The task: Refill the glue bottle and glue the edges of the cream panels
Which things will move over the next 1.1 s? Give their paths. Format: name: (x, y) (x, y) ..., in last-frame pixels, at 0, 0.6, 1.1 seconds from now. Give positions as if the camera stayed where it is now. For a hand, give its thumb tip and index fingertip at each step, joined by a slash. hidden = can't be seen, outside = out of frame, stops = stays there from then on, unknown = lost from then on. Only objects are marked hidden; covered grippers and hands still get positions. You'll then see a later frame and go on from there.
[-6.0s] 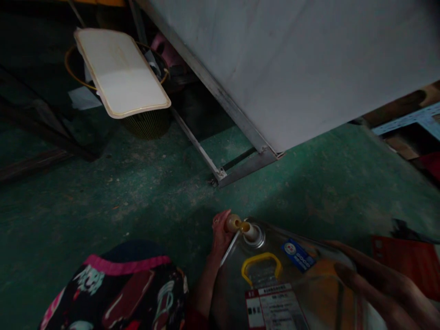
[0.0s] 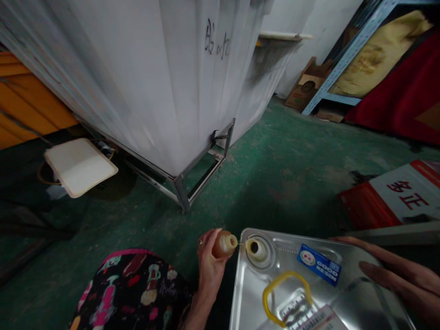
translucent amber glue bottle: (223, 245) (231, 242) (235, 246)
metal resin can with yellow handle: (313, 291) (317, 292) (321, 295)
left hand: (229, 251)/(222, 229) (233, 251)/(232, 227) (240, 260)/(238, 231)
right hand: (361, 261)/(341, 242) (367, 263)/(346, 244) (376, 267)/(351, 246)

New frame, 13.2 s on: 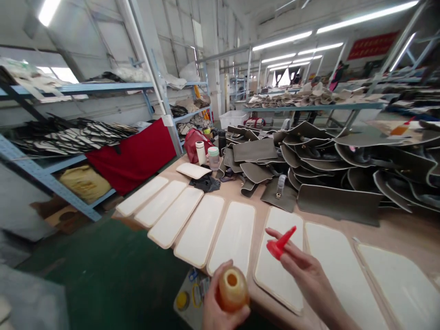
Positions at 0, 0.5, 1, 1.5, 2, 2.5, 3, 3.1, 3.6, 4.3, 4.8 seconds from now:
translucent amber glue bottle: (233, 290) (297, 316) outside hidden hidden hidden hidden hidden hidden hidden hidden
red nozzle cap: (278, 246) (322, 310) hidden hidden hidden hidden hidden hidden hidden hidden hidden
left hand: (248, 313)/(227, 269) outside/(300, 289) unknown
right hand: (276, 255)/(265, 240) outside/(306, 297) unknown

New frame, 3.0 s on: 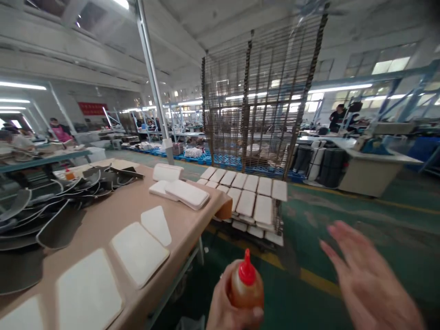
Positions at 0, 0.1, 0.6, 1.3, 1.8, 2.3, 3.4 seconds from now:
translucent amber glue bottle: (247, 293) (256, 290) (257, 223) (225, 185) (231, 169) (227, 170) (203, 167)
red nozzle cap: (247, 270) (254, 264) (256, 210) (236, 176) (228, 163) (224, 164) (201, 160)
left hand: (269, 324)/(251, 267) (274, 317)/(260, 268) (265, 232)/(266, 215) (221, 181)/(223, 184) (236, 169)/(233, 168) (232, 168)/(224, 165) (208, 166)/(203, 165)
right hand: (344, 269)/(340, 234) (312, 267)/(295, 232) (257, 213)/(249, 213) unknown

